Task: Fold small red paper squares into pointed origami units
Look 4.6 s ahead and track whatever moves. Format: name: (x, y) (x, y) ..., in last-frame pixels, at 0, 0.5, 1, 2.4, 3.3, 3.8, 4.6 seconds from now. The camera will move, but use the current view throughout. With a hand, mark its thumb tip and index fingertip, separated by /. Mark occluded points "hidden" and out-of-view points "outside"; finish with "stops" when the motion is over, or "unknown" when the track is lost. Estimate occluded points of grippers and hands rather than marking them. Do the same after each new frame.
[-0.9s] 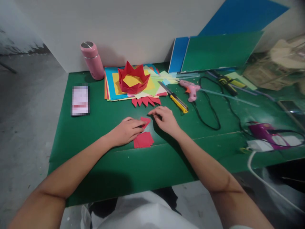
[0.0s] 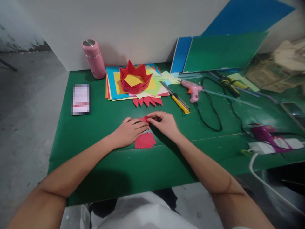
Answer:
left hand: (143, 132)/(149, 128) (143, 132)/(147, 128) (143, 133)/(148, 129) (143, 132)/(148, 129) (133, 123)/(141, 121) (135, 125)/(143, 125) (136, 125)/(143, 124)
right hand: (148, 119)/(146, 117) (148, 119)/(146, 121) (147, 119)/(145, 121) (150, 120)/(147, 122) (152, 119)/(143, 119) (152, 119)/(143, 120) (146, 126)/(144, 126)

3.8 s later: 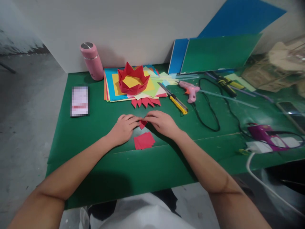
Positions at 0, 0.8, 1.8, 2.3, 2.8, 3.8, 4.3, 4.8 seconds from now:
right hand: (150, 119)/(142, 121) (144, 126)/(143, 127) (145, 125)/(145, 126) (145, 124)/(146, 126) (144, 124)/(146, 125) (144, 124)/(141, 125) (145, 125)/(141, 126) (149, 124)/(144, 125)

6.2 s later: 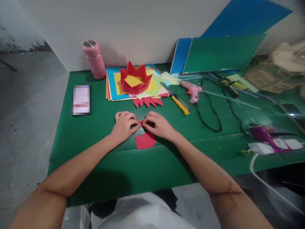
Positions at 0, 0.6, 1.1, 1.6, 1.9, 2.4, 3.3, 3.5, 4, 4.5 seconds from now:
right hand: (144, 124)/(144, 127) (144, 124)/(144, 126) (144, 124)/(144, 125) (145, 124)/(144, 126) (145, 124)/(145, 126) (144, 124)/(142, 125) (143, 124)/(140, 126) stops

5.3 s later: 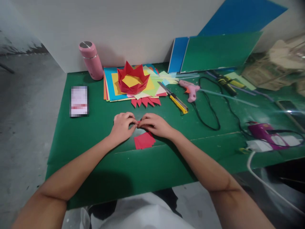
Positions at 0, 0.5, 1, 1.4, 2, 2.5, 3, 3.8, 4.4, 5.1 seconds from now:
left hand: (136, 124)/(137, 125) (136, 125)/(137, 125) (137, 125)/(137, 125) (138, 123)/(137, 125) (138, 124)/(137, 125) (137, 124)/(137, 125) (137, 124)/(137, 125) (136, 129)/(138, 127) (136, 128)/(142, 124) (135, 128)/(143, 125)
right hand: (141, 125)/(137, 128) (141, 124)/(140, 125) (141, 125)/(139, 126) (142, 125)/(140, 128) (143, 126)/(139, 128) (145, 125)/(141, 129) (148, 123)/(143, 128) (148, 125)/(143, 128) (144, 122)/(139, 118) (142, 120)/(142, 121)

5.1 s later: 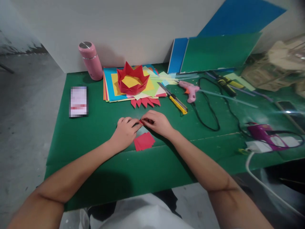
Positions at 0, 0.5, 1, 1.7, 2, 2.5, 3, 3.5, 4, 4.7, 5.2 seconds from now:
small folded red paper: (141, 122) (141, 122) (141, 122) (141, 122) (142, 122) (143, 123) (143, 123) (142, 122) (139, 121) (139, 124) (141, 129)
left hand: (135, 128)/(143, 126) (135, 129)/(142, 125) (135, 129)/(142, 125) (135, 130)/(142, 126) (135, 129)/(141, 126) (135, 129)/(142, 126) (136, 129)/(143, 126) (135, 128)/(141, 126) (137, 124)/(138, 117) (138, 121)/(137, 123) (140, 125)/(138, 127)

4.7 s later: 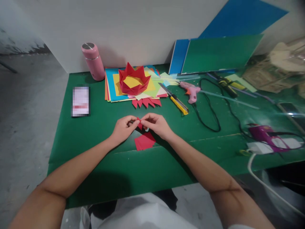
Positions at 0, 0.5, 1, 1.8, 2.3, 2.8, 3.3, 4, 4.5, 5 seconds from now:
small folded red paper: (140, 124) (141, 129) (141, 130) (141, 130) (141, 131) (142, 130) (140, 124) stops
left hand: (139, 121)/(138, 123) (141, 125)/(139, 127) (141, 127)/(139, 129) (141, 126)/(140, 128) (141, 128)/(139, 130) (141, 129)/(139, 132) (139, 121)/(137, 124) (138, 125)/(137, 126) (139, 123)/(137, 126) (140, 122)/(138, 125)

